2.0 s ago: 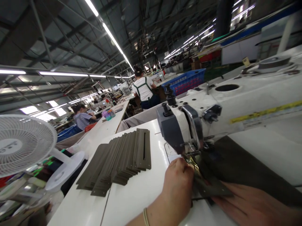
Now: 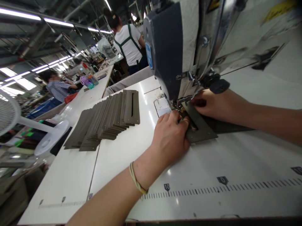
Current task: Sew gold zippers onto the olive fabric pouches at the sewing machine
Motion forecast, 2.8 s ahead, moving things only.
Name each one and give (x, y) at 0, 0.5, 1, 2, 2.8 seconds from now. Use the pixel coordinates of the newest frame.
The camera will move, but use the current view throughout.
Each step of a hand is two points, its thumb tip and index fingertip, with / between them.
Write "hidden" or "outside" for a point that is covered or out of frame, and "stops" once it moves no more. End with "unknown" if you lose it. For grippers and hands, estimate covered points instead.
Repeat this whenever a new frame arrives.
olive fabric pouch with gold zipper and slotted trim: (205, 122) (207, 119) (217, 112) (209, 99) (202, 100)
left hand: (185, 132)/(187, 121) (185, 133)/(187, 121) (187, 133)/(191, 132) (176, 121)/(179, 119) (175, 117)/(176, 119)

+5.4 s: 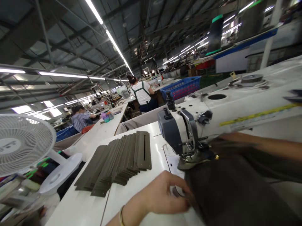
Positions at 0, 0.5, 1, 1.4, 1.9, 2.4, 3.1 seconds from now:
olive fabric pouch with gold zipper and slotted trim: (231, 182) (232, 177) (232, 178) (241, 191) (239, 187) (240, 188) (233, 184)
left hand: (185, 190)/(188, 191) outside/(283, 212) (186, 174)/(189, 171) (180, 165)/(186, 166) (188, 170)/(190, 171) (190, 169)/(193, 170) (186, 166)/(187, 171)

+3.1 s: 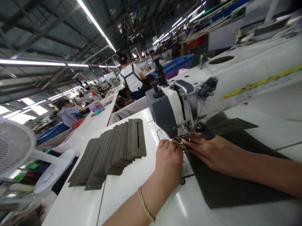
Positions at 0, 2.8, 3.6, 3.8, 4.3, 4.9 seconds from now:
olive fabric pouch with gold zipper and slotted trim: (226, 160) (239, 182) (235, 183) (239, 185) (236, 186) (232, 173)
left hand: (179, 148)/(181, 153) (186, 165)/(190, 167) (180, 160)/(187, 154) (187, 160)/(193, 156) (186, 160)/(192, 158) (186, 168)/(192, 158)
right hand: (191, 147)/(183, 146) (229, 121)/(226, 131) (199, 157)/(183, 149) (201, 155)/(185, 149) (200, 155)/(184, 148) (208, 174)/(194, 166)

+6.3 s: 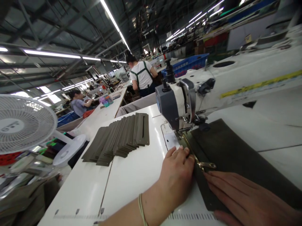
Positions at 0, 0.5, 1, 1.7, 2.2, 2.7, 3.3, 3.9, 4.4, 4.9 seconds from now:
olive fabric pouch with gold zipper and slotted trim: (222, 160) (220, 160) (212, 149) (207, 142) (204, 142) (203, 143) (210, 140) (210, 137) (209, 135) (211, 134)
left hand: (193, 163)/(194, 157) (192, 163)/(193, 158) (186, 153)/(189, 152) (175, 147)/(182, 145) (181, 151)/(185, 148) (180, 149)/(184, 148) (185, 154)/(188, 151) (180, 151)/(186, 149) (184, 152)/(183, 151) (181, 150)/(184, 152)
right hand: (224, 205)/(206, 187) (200, 157)/(188, 147) (195, 148)/(186, 138) (188, 135)/(182, 139) (188, 136)/(185, 138) (186, 133)/(187, 139) (194, 157)/(184, 148) (196, 154)/(186, 146) (195, 146)/(190, 148) (204, 148)/(188, 147)

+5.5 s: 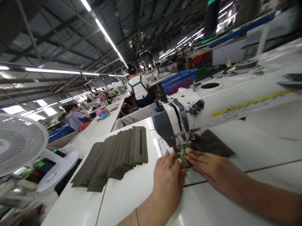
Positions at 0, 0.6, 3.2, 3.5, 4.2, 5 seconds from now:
olive fabric pouch with gold zipper and slotted trim: (205, 148) (201, 147) (225, 166) (228, 172) (227, 171) (223, 167)
left hand: (181, 166)/(183, 163) (181, 161)/(183, 161) (274, 221)/(274, 195) (180, 168)/(181, 162) (182, 162)/(185, 162) (180, 158)/(181, 160)
right hand: (199, 160)/(184, 159) (194, 154)/(184, 160) unknown

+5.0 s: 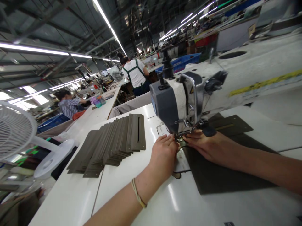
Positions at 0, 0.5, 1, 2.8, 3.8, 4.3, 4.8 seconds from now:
olive fabric pouch with gold zipper and slotted trim: (222, 154) (221, 153) (220, 155) outside stops
olive slotted zipper trim piece: (138, 131) (138, 131) (138, 131) (138, 131) hidden hidden outside
left hand: (179, 146)/(179, 148) (178, 145)/(179, 149) (178, 145)/(180, 150) outside unknown

